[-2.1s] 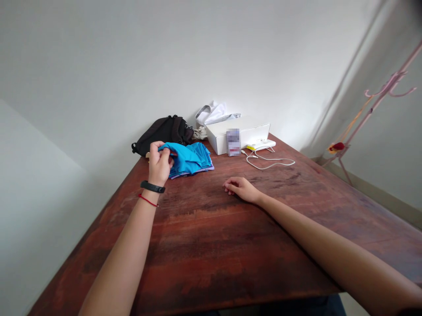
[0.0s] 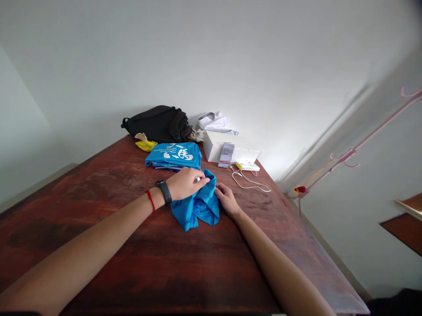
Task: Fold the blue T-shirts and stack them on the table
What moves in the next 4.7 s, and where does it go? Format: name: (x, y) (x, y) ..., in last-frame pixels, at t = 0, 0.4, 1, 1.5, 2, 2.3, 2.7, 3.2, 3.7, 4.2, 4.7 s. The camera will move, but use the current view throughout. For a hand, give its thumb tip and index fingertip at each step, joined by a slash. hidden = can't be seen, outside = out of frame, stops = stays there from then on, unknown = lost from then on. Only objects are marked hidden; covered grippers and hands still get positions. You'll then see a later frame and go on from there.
blue T-shirt with PEAK logo: (197, 204) (201, 200) (203, 199) (203, 196) (198, 186) (194, 185) (195, 190) (197, 192) (198, 189) (198, 190) (197, 186)
left hand: (210, 180)/(202, 188) (202, 204)/(192, 201) (192, 232)/(190, 209) (187, 208)/(186, 203) (175, 169)/(179, 168) (166, 157)/(169, 156) (161, 168)/(161, 166) (176, 213)/(180, 196) (175, 203)/(179, 192) (172, 179)/(170, 180) (169, 155)/(168, 156)
right hand: (213, 188)/(210, 188) (213, 188)/(210, 188) (213, 188)/(210, 188) (209, 196)/(211, 192) (215, 190)/(215, 192) (230, 182)/(231, 184) (237, 179)/(239, 181) (219, 198)/(215, 192) (222, 189)/(219, 190) (237, 178)/(236, 181) (238, 176)/(237, 179)

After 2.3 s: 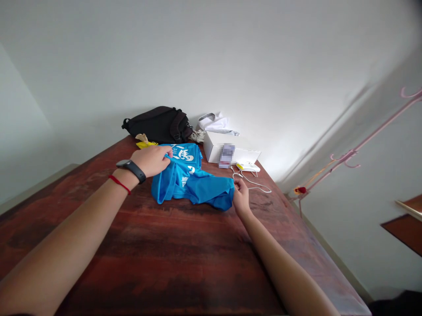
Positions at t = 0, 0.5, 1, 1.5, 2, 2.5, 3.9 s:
left hand: (167, 158)/(170, 157) (162, 169)/(162, 167) (177, 214)/(181, 197) (176, 204)/(180, 193) (173, 180)/(170, 181) (170, 156)/(169, 156) (166, 149)/(166, 148)
right hand: (231, 183)/(232, 185) (237, 180)/(239, 182) (219, 199)/(216, 193) (222, 190)/(220, 191) (237, 179)/(236, 182) (239, 177)/(237, 180) (244, 176)/(245, 185)

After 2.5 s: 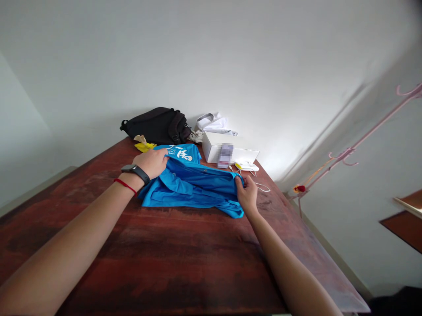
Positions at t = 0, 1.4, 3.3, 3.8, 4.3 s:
blue T-shirt with PEAK logo: (196, 187) (196, 184) hidden (208, 252) (206, 254)
left hand: (169, 157)/(167, 157) (164, 150)/(164, 149) unknown
right hand: (237, 177)/(236, 180) (242, 175)/(244, 184) unknown

